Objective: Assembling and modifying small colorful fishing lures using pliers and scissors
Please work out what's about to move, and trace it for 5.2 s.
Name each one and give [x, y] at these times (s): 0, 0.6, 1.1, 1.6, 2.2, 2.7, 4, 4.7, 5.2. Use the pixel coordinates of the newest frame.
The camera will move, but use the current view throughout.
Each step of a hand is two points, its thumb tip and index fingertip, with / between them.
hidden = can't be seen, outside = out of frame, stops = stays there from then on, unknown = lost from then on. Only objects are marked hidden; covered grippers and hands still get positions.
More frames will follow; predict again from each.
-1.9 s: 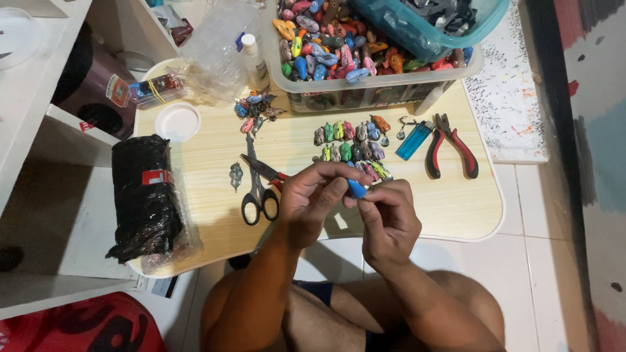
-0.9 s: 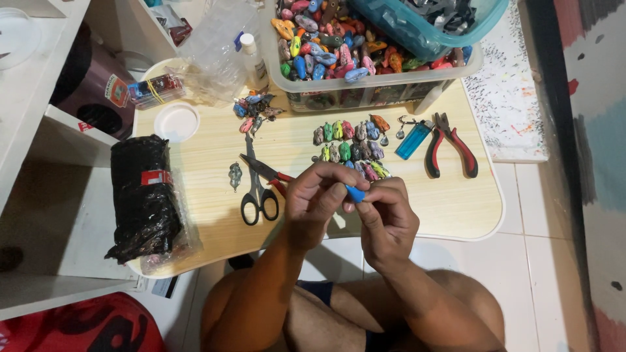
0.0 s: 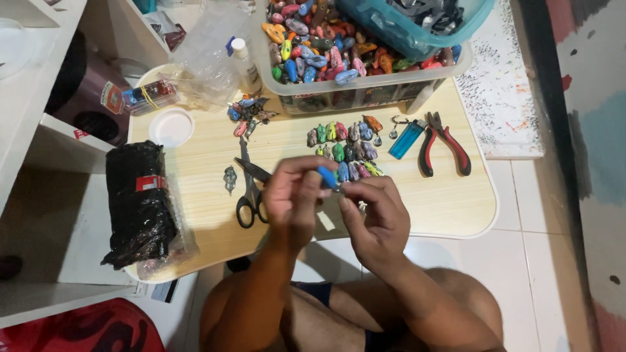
blue frog lure: [329, 178] [324, 178] [314, 173] [342, 182] [352, 190] [342, 184] [345, 188] [340, 195] [335, 197]
thin wire: hidden hidden hidden hidden hidden [384, 176] hidden [360, 194] [360, 194]
left hand: [314, 172]/[322, 161] [339, 180]/[313, 168] [327, 175]/[301, 163] [346, 187]/[343, 170] [362, 189]/[363, 182] [345, 180]/[348, 175] [352, 187]/[355, 180] [350, 192]/[349, 190] [346, 193]/[346, 191]
right hand: [343, 199]/[345, 186] [336, 198]/[335, 191] [334, 197]/[331, 190] [350, 195]/[346, 184] [379, 183]/[381, 177] [388, 198]/[417, 185] [362, 188]/[356, 183] [362, 191]/[363, 192] [370, 196]/[371, 198]

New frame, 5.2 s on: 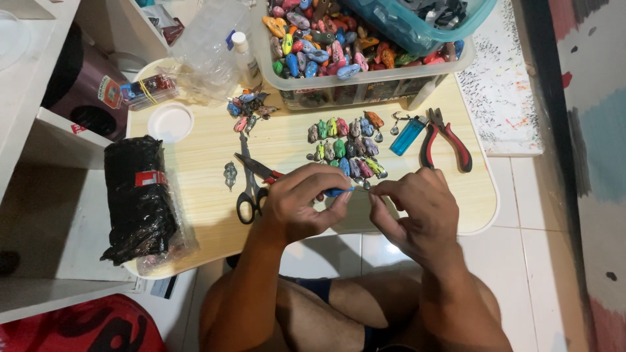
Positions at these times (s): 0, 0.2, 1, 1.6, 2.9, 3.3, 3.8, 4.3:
blue frog lure: [338, 192] [337, 191] [364, 175] [365, 178] [377, 177] [375, 174] [360, 192] [361, 200]
thin wire: [363, 190] [363, 190] hidden hidden [396, 170] [390, 165] hidden hidden
left hand: [349, 188]/[349, 186] [345, 187]/[346, 184] [335, 180]/[339, 172] [347, 178]/[350, 176] [357, 181]/[358, 177] [360, 181]/[359, 175] [357, 187]/[365, 178] [358, 190]/[361, 188]
right hand: [373, 192]/[374, 193] [373, 192]/[374, 191] [371, 180]/[369, 164] [367, 183]/[364, 169] [405, 172]/[405, 168] [399, 169]/[402, 164] [374, 181]/[371, 179] [374, 190]/[373, 190]

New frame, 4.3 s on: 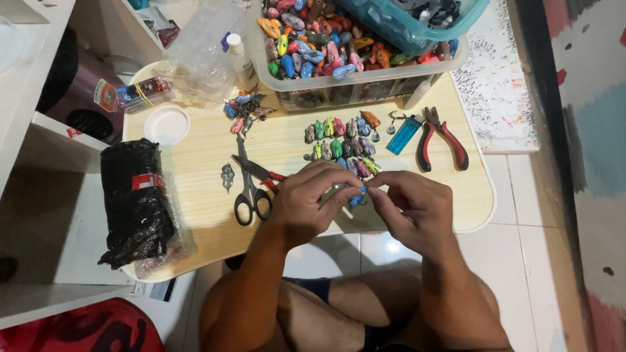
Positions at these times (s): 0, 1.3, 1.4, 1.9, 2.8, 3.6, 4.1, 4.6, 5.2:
blue frog lure: [357, 198] hidden hidden hidden hidden [311, 156] [328, 165] [343, 182] [343, 186]
left hand: [354, 188]/[357, 185] [363, 181]/[362, 177] [364, 182]/[362, 179] [359, 180]/[367, 183] [365, 199]/[344, 188] [298, 155]/[286, 152] [318, 163]/[303, 156] [338, 181]/[350, 165] [338, 179]/[337, 177]
right hand: [370, 188]/[369, 188] [378, 177]/[378, 176] [378, 176]/[379, 177] [373, 177]/[374, 176] [358, 187]/[353, 179] [335, 197]/[320, 194] [341, 189]/[339, 177] [357, 186]/[354, 185] [349, 196]/[349, 179]

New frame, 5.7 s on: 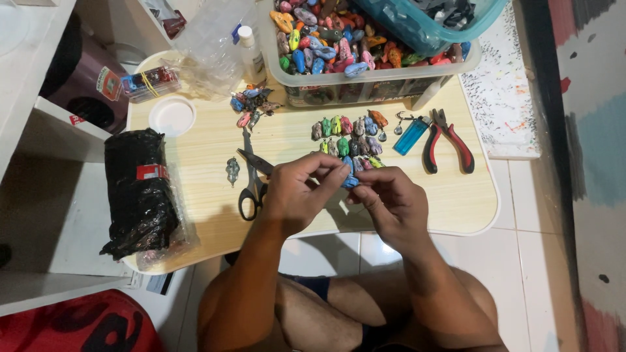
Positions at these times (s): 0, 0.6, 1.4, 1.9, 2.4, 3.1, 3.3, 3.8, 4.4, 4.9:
blue frog lure: [350, 179] [350, 178] [350, 180] [351, 183] [350, 182] [351, 178] [349, 179] [280, 153] [259, 158] [277, 158]
red-handled long-nose pliers: [266, 169] [266, 169] [266, 169] [266, 169] [266, 169] [266, 169] [266, 169] [266, 169] [263, 166] [333, 145]
left hand: [346, 171]/[348, 174] [348, 181]/[353, 171] [349, 186]/[355, 173] [347, 187]/[355, 173] [345, 186]/[354, 174] [339, 180]/[347, 163] [338, 180]/[346, 163] [268, 154]/[276, 139] [275, 170]/[255, 136] [290, 176]/[283, 153]
right hand: [354, 189]/[353, 174] [361, 187]/[364, 172] [360, 191]/[364, 174] [358, 192]/[363, 175] [356, 193]/[361, 176] [353, 197]/[366, 184] [351, 198]/[365, 186] [318, 205]/[324, 185] [296, 196]/[314, 178] [368, 170]/[370, 169]

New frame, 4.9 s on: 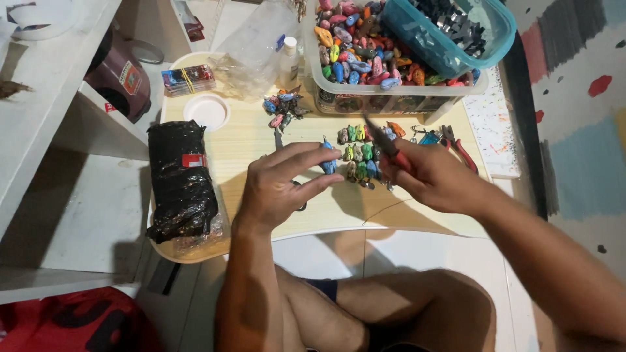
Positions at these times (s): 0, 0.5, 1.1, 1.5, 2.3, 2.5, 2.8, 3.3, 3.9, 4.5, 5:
blue frog lure: [328, 158] [341, 163] [341, 168] [339, 168] [340, 165] [341, 166] [340, 164] [340, 165] [308, 141] [296, 140] [313, 152]
red-handled long-nose pliers: [389, 149] [392, 173] [394, 176] [393, 177] [392, 164] [393, 166] [396, 168] [394, 169] [376, 155] [299, 166] [291, 163]
left hand: [336, 177]/[337, 153] [348, 181]/[349, 162] [348, 184]/[348, 167] [347, 183]/[347, 167] [352, 176]/[344, 163] [354, 178]/[345, 163] [354, 177]/[348, 163] [352, 180]/[347, 164] [321, 151]/[313, 140] [288, 146]/[298, 128] [310, 153]/[312, 138]
right hand: [397, 177]/[399, 177] [412, 181]/[406, 173] [417, 179]/[412, 173] [413, 174]/[416, 170] [412, 152]/[424, 138] [414, 152]/[425, 142] [406, 166]/[419, 159] [407, 171]/[418, 165] [392, 168]/[400, 154] [298, 179]/[307, 155] [289, 188]/[301, 169]

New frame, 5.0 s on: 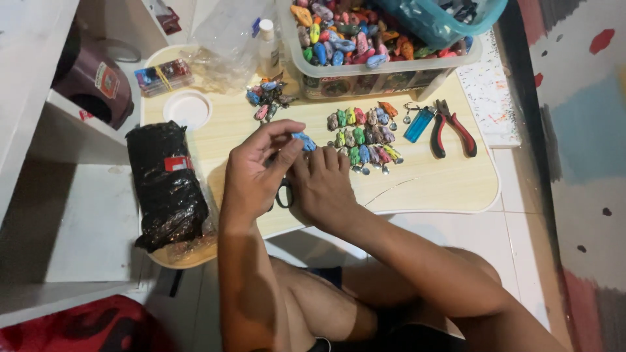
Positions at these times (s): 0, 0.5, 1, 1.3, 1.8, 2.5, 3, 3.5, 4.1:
blue frog lure: [304, 142] [354, 155] [371, 163] [372, 162] [368, 164] [374, 161] stops
left hand: [301, 143]/[302, 127] [355, 159]/[353, 143] [379, 161]/[380, 150] [375, 161]/[379, 151] [376, 163]/[380, 151] [379, 162]/[380, 145] [379, 164]/[375, 148] [378, 162]/[371, 152] [378, 163]/[370, 155]
right hand: [284, 180]/[295, 159] [361, 171]/[363, 152] [372, 174]/[374, 159] [374, 172]/[375, 159] [373, 177]/[376, 164] [378, 176]/[381, 163] [378, 175]/[376, 157] [374, 177]/[374, 161] [372, 177]/[377, 161]

